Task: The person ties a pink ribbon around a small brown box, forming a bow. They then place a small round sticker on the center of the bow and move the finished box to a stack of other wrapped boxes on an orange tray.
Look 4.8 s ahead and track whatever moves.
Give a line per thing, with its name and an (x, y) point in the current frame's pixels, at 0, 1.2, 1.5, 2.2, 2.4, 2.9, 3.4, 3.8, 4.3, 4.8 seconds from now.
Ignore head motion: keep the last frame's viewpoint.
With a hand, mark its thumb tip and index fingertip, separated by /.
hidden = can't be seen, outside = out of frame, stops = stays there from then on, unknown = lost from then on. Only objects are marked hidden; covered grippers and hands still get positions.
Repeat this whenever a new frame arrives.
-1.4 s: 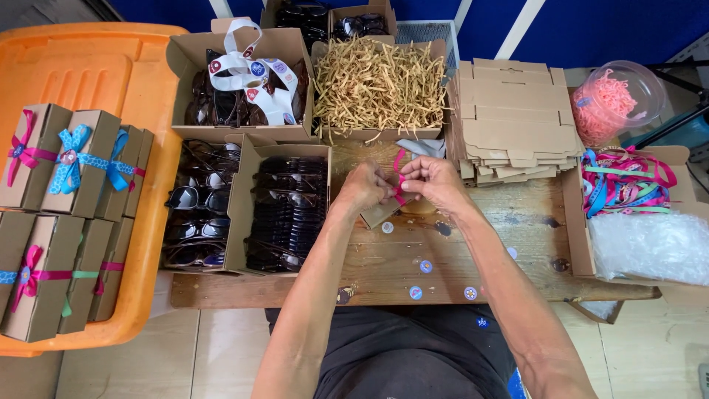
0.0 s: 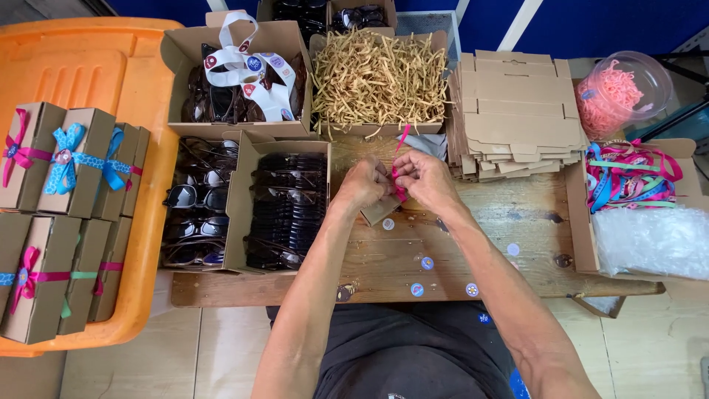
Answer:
pink ribbon: (398, 177) (398, 179) (399, 178) (397, 182) (396, 183) (387, 187) (389, 184) (388, 185) (389, 184) (396, 190)
left hand: (391, 191)/(388, 179) (389, 191)/(379, 173) (386, 188)/(380, 173) (386, 187)/(387, 171) (389, 188)/(390, 173) (392, 204)/(379, 183) (397, 197)/(376, 176) (396, 197)/(378, 179) (390, 200)/(371, 183) (383, 209)/(364, 188)
right hand: (398, 184)/(393, 167) (405, 193)/(400, 187) (399, 191)/(396, 191) (411, 198)/(405, 202) (408, 200)/(405, 199) (404, 189)/(399, 192) (407, 186)/(401, 189) (402, 184)/(399, 190) (402, 187)/(389, 190) (419, 181)/(407, 172)

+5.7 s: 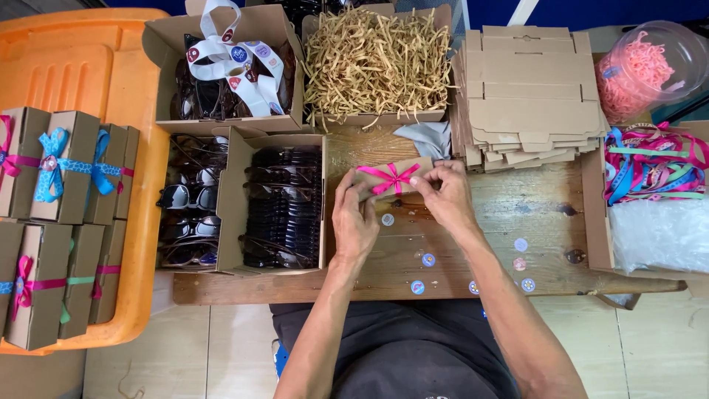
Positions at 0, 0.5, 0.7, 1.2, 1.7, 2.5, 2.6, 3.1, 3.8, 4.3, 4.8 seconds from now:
left hand: (372, 200)/(365, 189) (376, 191)/(372, 188) (376, 192)/(372, 191) (376, 192)/(372, 191) (382, 200)/(380, 198) (382, 186)/(361, 180) (381, 189)/(361, 180) (381, 188)/(363, 178) (381, 185)/(361, 176) (380, 189)/(365, 179) (351, 197)/(352, 184)
right hand: (414, 181)/(424, 184) (408, 181)/(420, 187) (413, 181)/(421, 187) (423, 180)/(422, 185) (416, 180)/(418, 185) (425, 175)/(418, 186) (424, 178)/(418, 187) (427, 171)/(418, 183) (415, 176)/(418, 185) (418, 177)/(419, 185) (390, 195)/(391, 183)

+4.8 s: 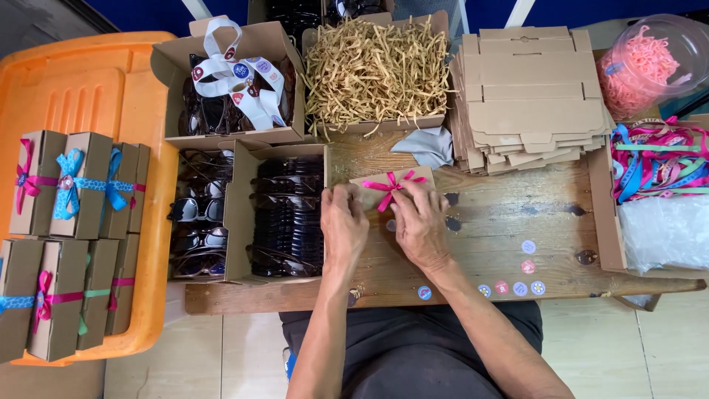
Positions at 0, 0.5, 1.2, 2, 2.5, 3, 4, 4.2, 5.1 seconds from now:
left hand: (354, 206)/(355, 192) (364, 201)/(359, 185) (363, 204)/(364, 188) (379, 208)/(366, 187) (380, 210)/(366, 187) (379, 211)/(366, 188) (364, 198)/(340, 177) (358, 189)/(333, 168) (259, 114)/(246, 106)
right hand: (392, 203)/(393, 191) (380, 211)/(388, 189) (375, 215)/(390, 185) (395, 207)/(411, 178) (401, 201)/(422, 173) (400, 202)/(415, 179) (408, 203)/(423, 189) stops

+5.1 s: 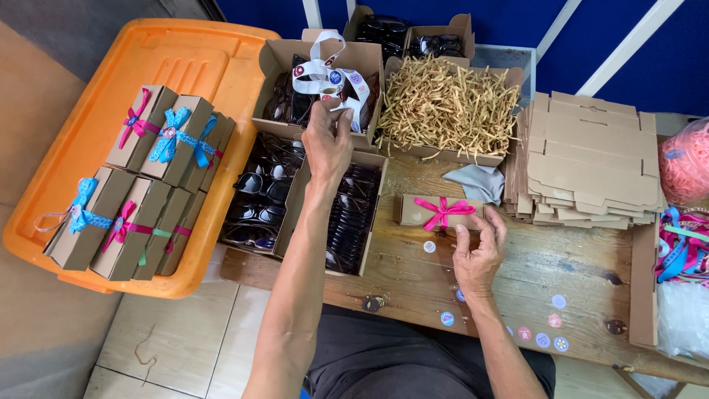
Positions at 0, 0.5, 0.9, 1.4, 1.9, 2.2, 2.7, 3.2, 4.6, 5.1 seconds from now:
small round blue sticker: hidden hidden hidden (374, 108) (373, 129) (362, 157) (381, 158) (377, 155) (379, 147) (378, 148)
left hand: (350, 111)/(341, 102) (355, 107)/(338, 87) (363, 111)/(342, 92) (355, 80)/(338, 75) (357, 99)/(342, 91) (358, 124)/(362, 122) (373, 152)/(363, 125) (368, 149)/(360, 124) (371, 145)/(371, 124) (372, 144)/(370, 124)
right hand: (459, 224)/(471, 218) (459, 224)/(472, 216) (460, 223)/(473, 215) (462, 223)/(474, 216) (463, 222)/(476, 214) (465, 222)/(478, 214) (461, 225)/(477, 215) (410, 223)/(419, 211) (382, 150)/(384, 141) (382, 145)/(382, 136)

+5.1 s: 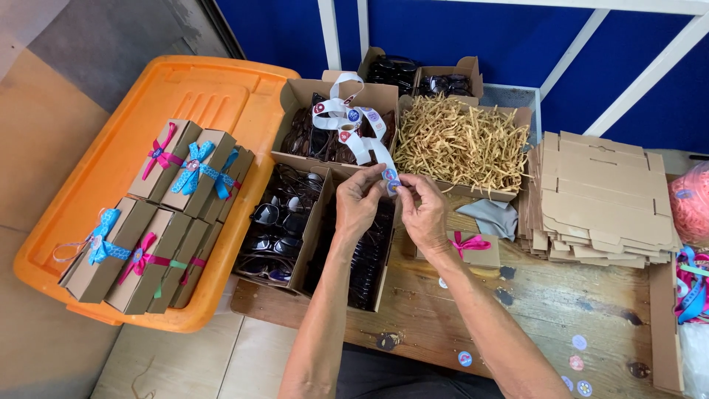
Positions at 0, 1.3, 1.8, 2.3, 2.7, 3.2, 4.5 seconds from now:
small round blue sticker: (393, 187) (400, 194) (470, 237) (486, 244) (476, 240) (461, 248) (466, 242)
left hand: (387, 183)/(386, 163) (375, 164)/(374, 146) (366, 150)/(366, 136) (364, 167)/(367, 157) (414, 194)/(414, 191) (456, 247)/(449, 224) (447, 236)/(455, 229)
right hand: (398, 184)/(398, 176) (404, 196)/(406, 200) (471, 232)/(469, 230) (494, 247)/(494, 243) (488, 239)/(488, 227) (468, 242)/(474, 225) (474, 238)/(487, 231)

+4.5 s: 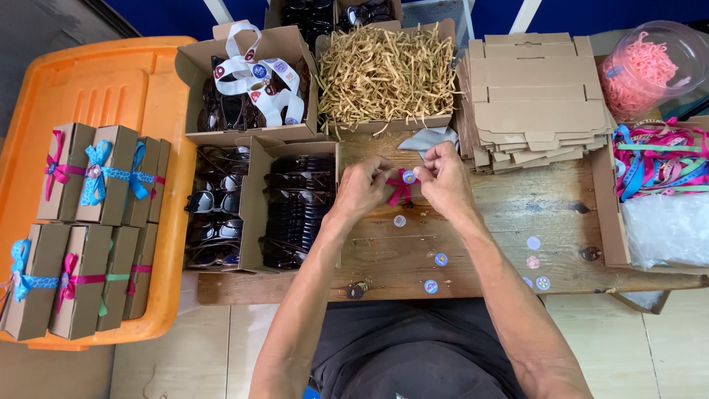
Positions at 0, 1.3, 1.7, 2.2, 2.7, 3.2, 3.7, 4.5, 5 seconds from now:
left hand: (389, 175)/(395, 166) (401, 182)/(394, 167) (397, 182)/(391, 169) (390, 179)/(392, 169) (384, 166)/(389, 166) (388, 167)/(392, 164) (393, 179)/(397, 170) (397, 196)/(391, 180) (394, 196)/(388, 180)
right hand: (416, 171)/(426, 160) (410, 176)/(419, 169) (409, 182)/(416, 176) (395, 194)/(400, 177) (382, 208)/(400, 171) (387, 206)/(415, 170) (387, 203)/(408, 179) (390, 199)/(402, 170) (388, 198)/(397, 177)

